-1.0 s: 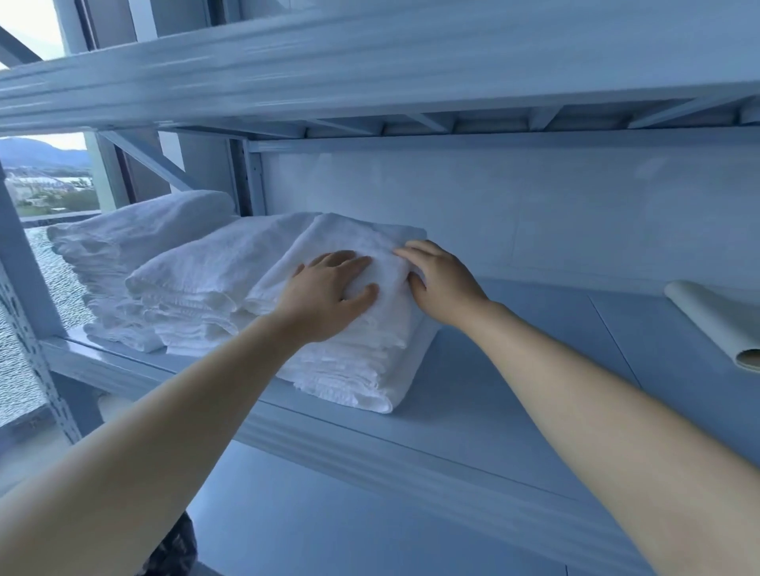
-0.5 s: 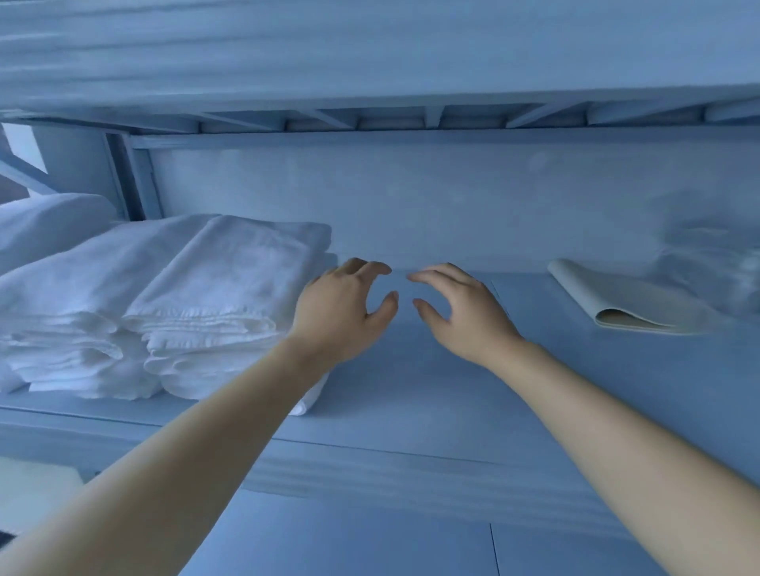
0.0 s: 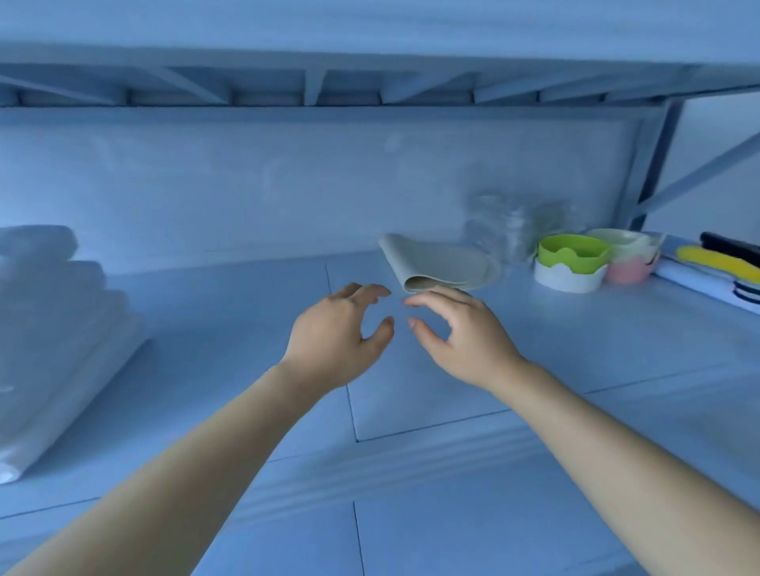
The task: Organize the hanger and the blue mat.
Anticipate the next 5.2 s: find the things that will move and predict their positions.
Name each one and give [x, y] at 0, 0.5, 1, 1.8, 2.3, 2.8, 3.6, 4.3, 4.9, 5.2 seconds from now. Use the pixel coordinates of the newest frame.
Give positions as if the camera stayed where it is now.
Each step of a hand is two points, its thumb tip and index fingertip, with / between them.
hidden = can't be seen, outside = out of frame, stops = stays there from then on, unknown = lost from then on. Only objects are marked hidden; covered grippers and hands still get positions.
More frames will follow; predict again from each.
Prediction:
black clothes hangers: [734, 248] [734, 248] [734, 248] [734, 248] outside outside outside outside [746, 269] [744, 269]
folded blue dotted mat: [707, 276] [707, 276] [707, 276] [707, 276] [707, 276] outside outside outside stops
left hand: [390, 315]/[389, 287] [683, 310]/[672, 283] outside outside outside outside outside outside outside outside
right hand: [411, 318]/[404, 304] [697, 314]/[685, 300] outside outside outside outside outside outside outside outside

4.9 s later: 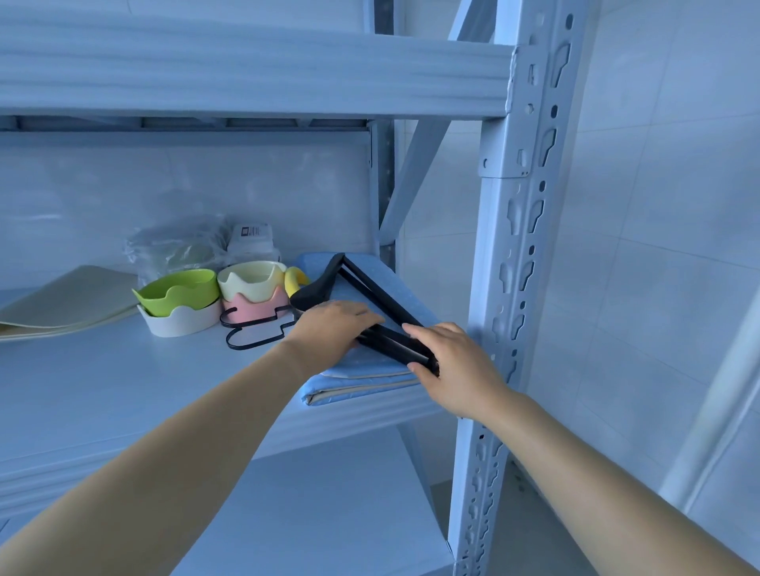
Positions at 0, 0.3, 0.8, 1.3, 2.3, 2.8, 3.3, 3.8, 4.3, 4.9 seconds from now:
black clothes hangers: [350, 308] [353, 307] [362, 296] [354, 295] [356, 270] [358, 265] [354, 268] [345, 250] [332, 253] [336, 255]
folded blue dotted mat: [362, 338] [362, 338] [362, 338] [357, 321] [349, 303] [344, 298] [350, 311] stops
left hand: [361, 336]/[384, 311] [363, 329]/[378, 324] [368, 319]/[378, 319] [363, 367]/[364, 338] [353, 341]/[357, 321] [352, 335]/[350, 316] [354, 298]/[380, 281] [352, 270]/[362, 279] [334, 272]/[341, 277] [339, 278]/[346, 275]
right hand: [408, 358]/[402, 319] [416, 367]/[406, 334] [413, 354]/[404, 321] [409, 344]/[398, 315] [400, 328]/[397, 299] [391, 314]/[392, 287] [388, 314]/[384, 290] [383, 300]/[377, 274] [364, 289]/[356, 267] [361, 298]/[369, 283]

